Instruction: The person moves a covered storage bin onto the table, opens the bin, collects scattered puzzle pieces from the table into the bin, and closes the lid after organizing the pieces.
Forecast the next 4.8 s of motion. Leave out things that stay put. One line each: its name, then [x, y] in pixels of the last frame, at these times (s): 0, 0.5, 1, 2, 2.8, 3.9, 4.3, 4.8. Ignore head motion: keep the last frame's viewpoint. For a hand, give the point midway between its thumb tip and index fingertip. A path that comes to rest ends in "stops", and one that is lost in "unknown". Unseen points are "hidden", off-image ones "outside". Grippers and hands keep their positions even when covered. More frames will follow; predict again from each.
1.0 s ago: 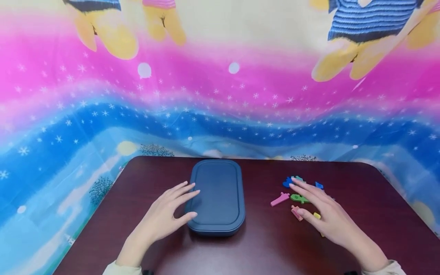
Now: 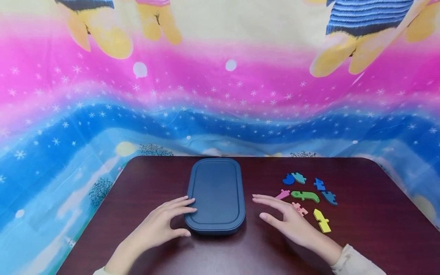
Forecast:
left hand: [196, 224] [198, 226] [197, 229] [198, 226] [196, 216] [195, 186] [194, 183] [196, 187]
right hand: [258, 208] [244, 214] [238, 219] [239, 221] [239, 215] [243, 183] [242, 183] [240, 186]

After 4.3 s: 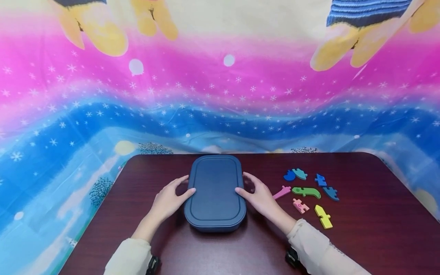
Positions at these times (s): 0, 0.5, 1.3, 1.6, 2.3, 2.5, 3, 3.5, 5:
blue-gray bin lid: [215, 190] [216, 190] [216, 188] [215, 187] [209, 184] [205, 182] [191, 182] [178, 184] [140, 195]
left hand: [194, 182] [196, 186] [196, 184] [194, 183] [186, 178] [181, 177] [165, 177] [154, 180] [113, 190]
right hand: [242, 180] [240, 183] [242, 179] [243, 178] [238, 175] [234, 174] [219, 173] [206, 176] [169, 188]

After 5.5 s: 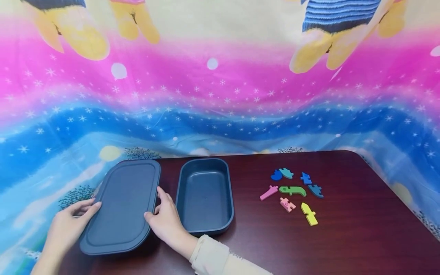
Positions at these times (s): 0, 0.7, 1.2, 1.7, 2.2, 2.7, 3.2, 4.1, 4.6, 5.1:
blue-gray bin lid: [124, 204] [123, 209] [131, 211] stops
left hand: [96, 201] [96, 205] [105, 209] [109, 210] [110, 212] [106, 208] [102, 203] [123, 200] [144, 200] [164, 194]
right hand: [153, 200] [149, 210] [156, 213] [156, 214] [156, 215] [150, 210] [141, 214] [148, 241] [168, 236] [195, 224]

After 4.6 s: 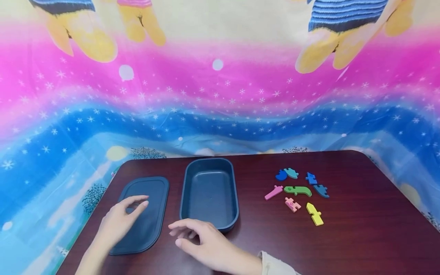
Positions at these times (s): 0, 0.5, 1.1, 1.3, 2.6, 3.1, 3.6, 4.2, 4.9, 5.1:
left hand: [150, 199] [169, 194] [182, 194] [183, 193] [185, 197] stops
right hand: [173, 236] [199, 224] [233, 212] [239, 211] [294, 201] [310, 205] [317, 212] [314, 213] [311, 215] [311, 215]

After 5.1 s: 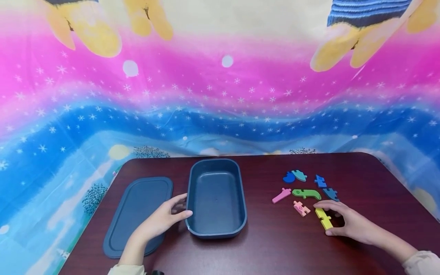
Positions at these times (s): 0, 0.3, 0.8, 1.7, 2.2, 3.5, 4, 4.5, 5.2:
yellow puzzle piece: [324, 218] [323, 218] [322, 216] [301, 215] [285, 216] [242, 211] [234, 204] [232, 204] [231, 209]
right hand: [321, 220] [321, 219] [321, 216] [300, 215] [285, 216] [240, 213] [232, 207] [229, 206] [229, 210]

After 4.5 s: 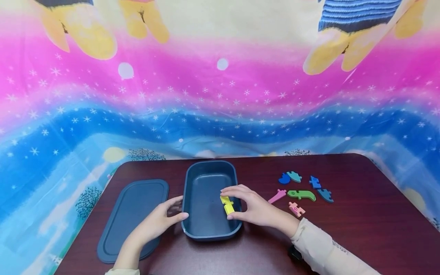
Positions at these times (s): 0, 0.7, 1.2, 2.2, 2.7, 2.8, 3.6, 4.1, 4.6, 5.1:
yellow puzzle piece: [228, 205] [227, 210] [225, 216] stops
right hand: [225, 208] [225, 212] [228, 206] [264, 197] [283, 198] [286, 197] [300, 202] [298, 206] [295, 209] [295, 210]

